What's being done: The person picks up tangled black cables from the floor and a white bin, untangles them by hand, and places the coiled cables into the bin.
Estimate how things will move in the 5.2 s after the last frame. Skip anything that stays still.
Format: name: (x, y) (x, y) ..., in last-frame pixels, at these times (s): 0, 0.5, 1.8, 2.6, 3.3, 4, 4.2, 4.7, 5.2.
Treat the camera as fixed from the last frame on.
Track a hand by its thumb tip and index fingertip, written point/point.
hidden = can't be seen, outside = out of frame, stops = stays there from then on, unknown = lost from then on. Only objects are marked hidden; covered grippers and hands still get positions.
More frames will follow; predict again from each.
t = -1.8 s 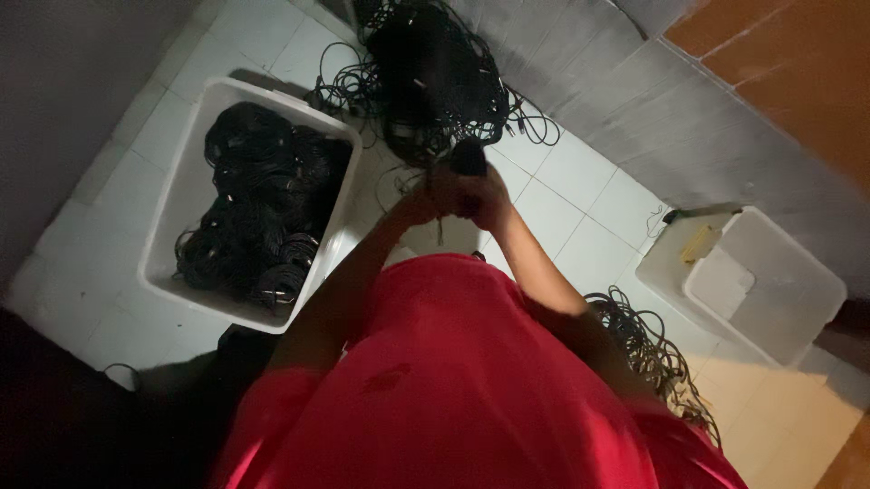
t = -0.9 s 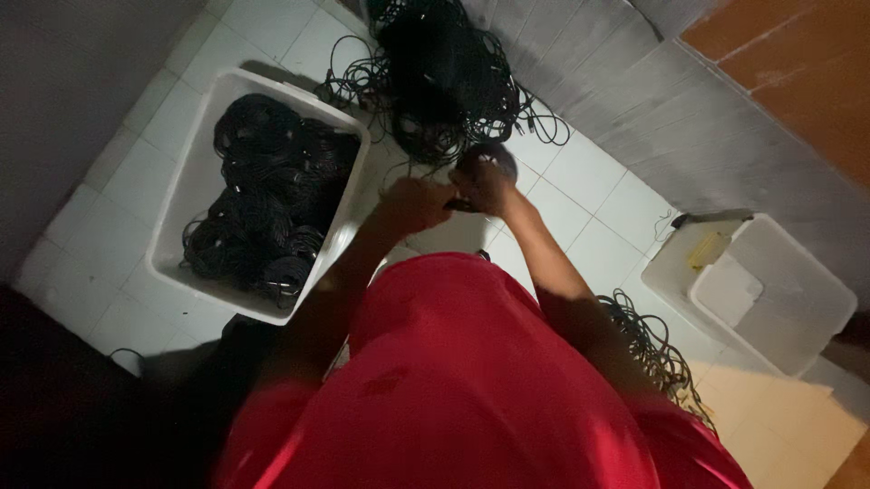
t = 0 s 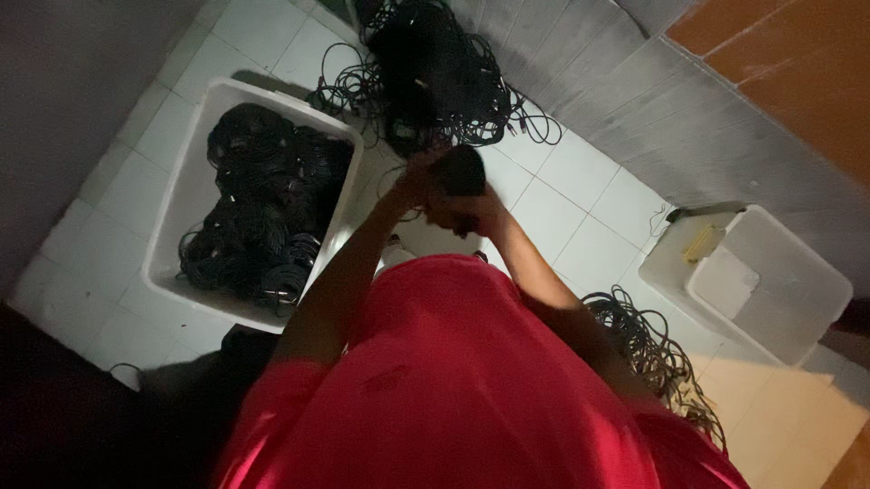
thick coil of black cable: (459, 183) (495, 138) (462, 198) (507, 127) (465, 193) (470, 195) (492, 168) (489, 149) (488, 156)
left hand: (454, 182)/(454, 158) (455, 228)/(441, 235) (475, 168)/(465, 166) (467, 223)/(454, 222) (451, 196)/(439, 168) (454, 139)/(456, 145) (458, 164)/(456, 170) (469, 225)/(453, 221) (454, 219)/(442, 207)
right hand: (447, 201)/(439, 192) (471, 136)/(469, 136) (463, 213)/(445, 198) (479, 128)/(480, 128) (453, 174)/(447, 196) (487, 210)/(459, 181) (522, 170)/(493, 142) (471, 137)/(463, 137) (453, 162)/(459, 169)

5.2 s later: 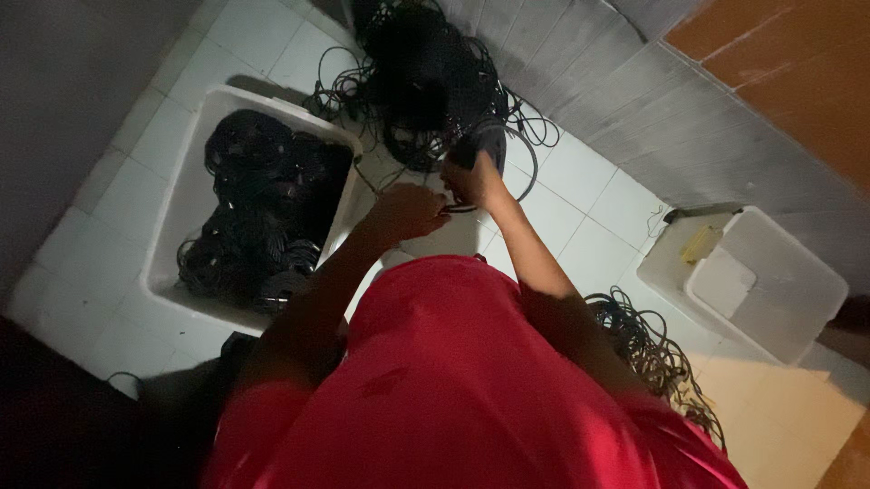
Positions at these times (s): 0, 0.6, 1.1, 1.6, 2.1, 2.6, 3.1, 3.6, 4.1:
thick coil of black cable: (477, 159) (455, 208) (452, 205) (458, 165) (474, 165) (466, 205) (458, 214) (454, 205) (465, 164)
left hand: (446, 222)/(434, 211) (439, 195)/(422, 165) (452, 159)/(443, 154) (442, 219)/(443, 214) (441, 234)/(431, 230) (445, 217)/(430, 208) (441, 209)/(441, 188) (456, 148)/(444, 148) (463, 216)/(451, 219)
right hand: (443, 166)/(449, 173) (454, 211)/(448, 207) (468, 200)/(439, 177) (450, 177)/(444, 162) (436, 181)/(450, 184) (452, 188)/(443, 210) (438, 212)/(438, 222) (469, 202)/(436, 183) (472, 171)/(451, 149)

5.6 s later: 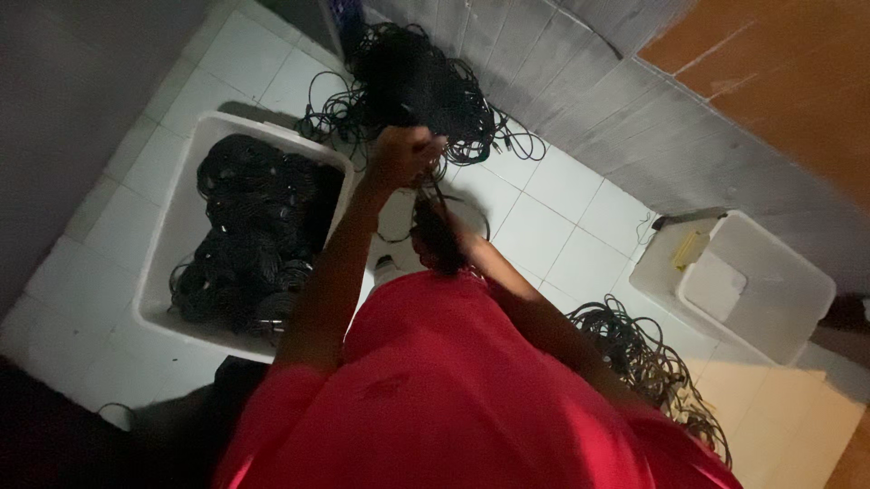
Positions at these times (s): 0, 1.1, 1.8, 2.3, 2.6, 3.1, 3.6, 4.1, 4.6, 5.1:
thick coil of black cable: (438, 234) (455, 191) (463, 195) (449, 238) (448, 240) (457, 235) (448, 234) (439, 229) (436, 221) (404, 223)
left hand: (443, 142)/(417, 151) (443, 241)/(440, 237) (455, 251)/(443, 237) (446, 223)/(446, 209) (452, 210)/(442, 197) (449, 238)/(448, 204) (438, 231)/(432, 193) (435, 226)/(425, 196) (430, 215)/(422, 197) (393, 205)/(390, 201)
right hand: (434, 205)/(416, 212) (459, 195)/(438, 181) (441, 201)/(445, 203) (444, 198)/(422, 226) (443, 207)/(417, 223) (456, 185)/(423, 207) (448, 200)/(436, 201) (460, 186)/(465, 204) (464, 187)/(450, 194) (419, 234)/(410, 209)

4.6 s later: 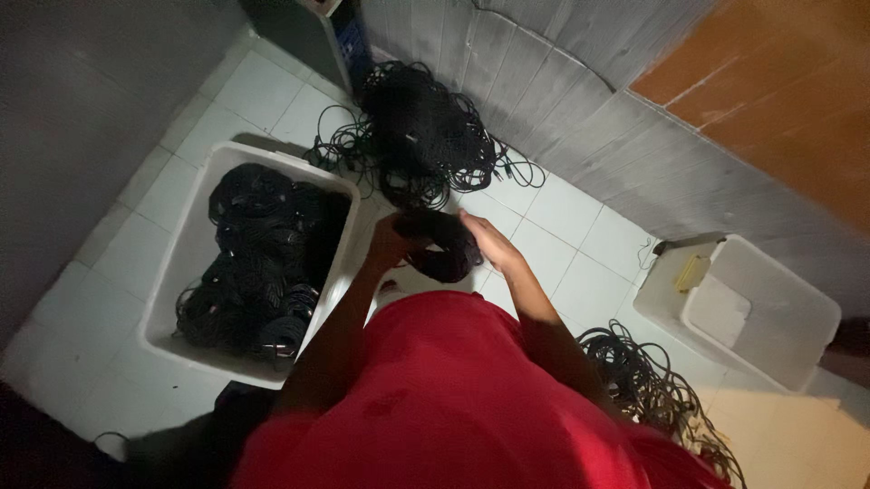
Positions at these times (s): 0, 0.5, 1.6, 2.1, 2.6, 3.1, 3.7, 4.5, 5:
thick coil of black cable: (436, 244) (406, 246) (327, 220) (296, 201) (294, 203) (290, 201) (281, 202) hidden hidden
left hand: (431, 239)/(422, 222) (394, 229)/(392, 226) (318, 225)/(299, 224) (296, 205)/(280, 214) (303, 217)/(295, 217) (312, 211)/(291, 213) (321, 225)/(306, 224) (417, 257)/(418, 250) (453, 214)/(450, 211)
right hand: (463, 213)/(449, 220) (420, 257)/(411, 233) (340, 199)/(338, 189) (308, 184)/(311, 178) (307, 201)/(305, 185) (308, 204)/(303, 187) (314, 219)/(307, 197) (427, 264)/(427, 243) (480, 235)/(481, 220)

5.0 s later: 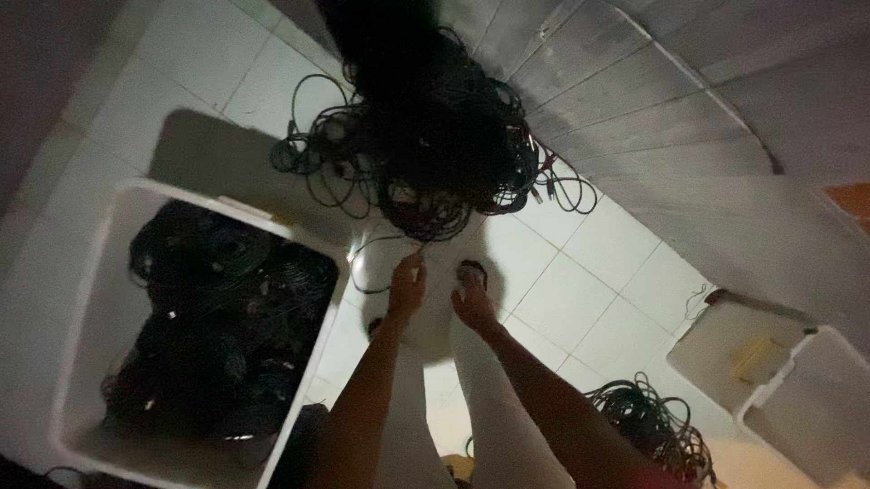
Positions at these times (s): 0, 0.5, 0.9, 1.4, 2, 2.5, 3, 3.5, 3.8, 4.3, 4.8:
thin loose black cable: hidden hidden (464, 210) (434, 248) (435, 249) (487, 300) (519, 315) (456, 357) (460, 325) (460, 352) (451, 374)
left hand: (424, 263)/(421, 255) (442, 220)/(441, 220) (440, 210)/(437, 203) (444, 251)/(444, 243) (461, 286)/(461, 267) (501, 340)/(496, 335) (531, 363)/(535, 338) (427, 286)/(440, 305) (457, 347)/(460, 340) (430, 323)/(441, 317) (443, 319)/(447, 319)
right hand: (455, 290)/(459, 270) (467, 225)/(471, 210) (459, 199)/(465, 188) (430, 237)/(434, 224) (434, 254)/(423, 254) (514, 315)/(492, 297) (560, 326)/(526, 318) (483, 393)/(478, 404) (485, 305)/(458, 314) (488, 328)/(466, 332) (458, 385)/(464, 400)

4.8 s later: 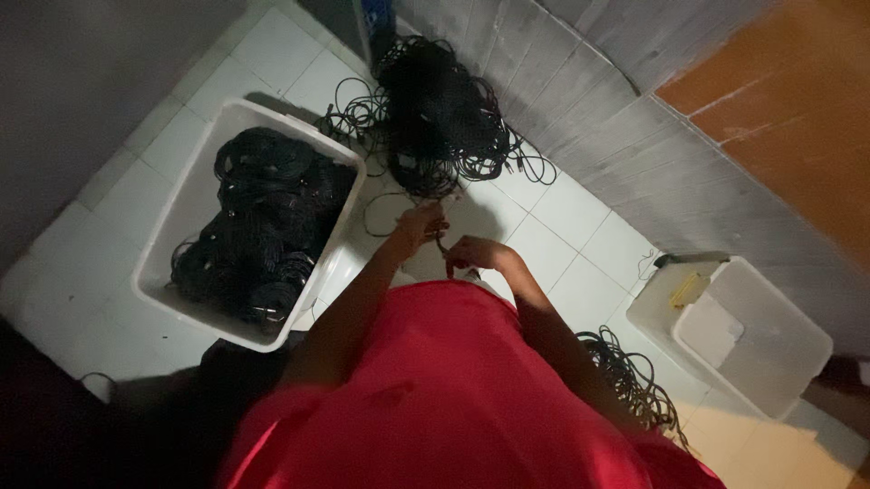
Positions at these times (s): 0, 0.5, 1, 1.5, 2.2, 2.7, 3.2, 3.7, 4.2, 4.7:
thin loose black cable: (443, 247) (463, 221) (437, 248) (453, 231) (438, 219) (427, 235) (437, 223) (437, 217) stops
left hand: (438, 209)/(442, 213) (454, 246)/(463, 237) (422, 180)/(439, 187) (457, 243)/(460, 246) (461, 250)/(462, 246) (424, 189)/(424, 187) (477, 229)/(470, 229) (415, 136)/(430, 148) (464, 204)/(461, 200) (444, 184)/(442, 163)
right hand: (447, 254)/(452, 268) (481, 195)/(458, 195) (436, 257)/(430, 257) (458, 206)/(443, 200) (454, 213)/(452, 207) (452, 239)/(445, 241) (454, 184)/(446, 185) (472, 202)/(455, 197) (472, 155)/(460, 158) (458, 178)/(450, 180)

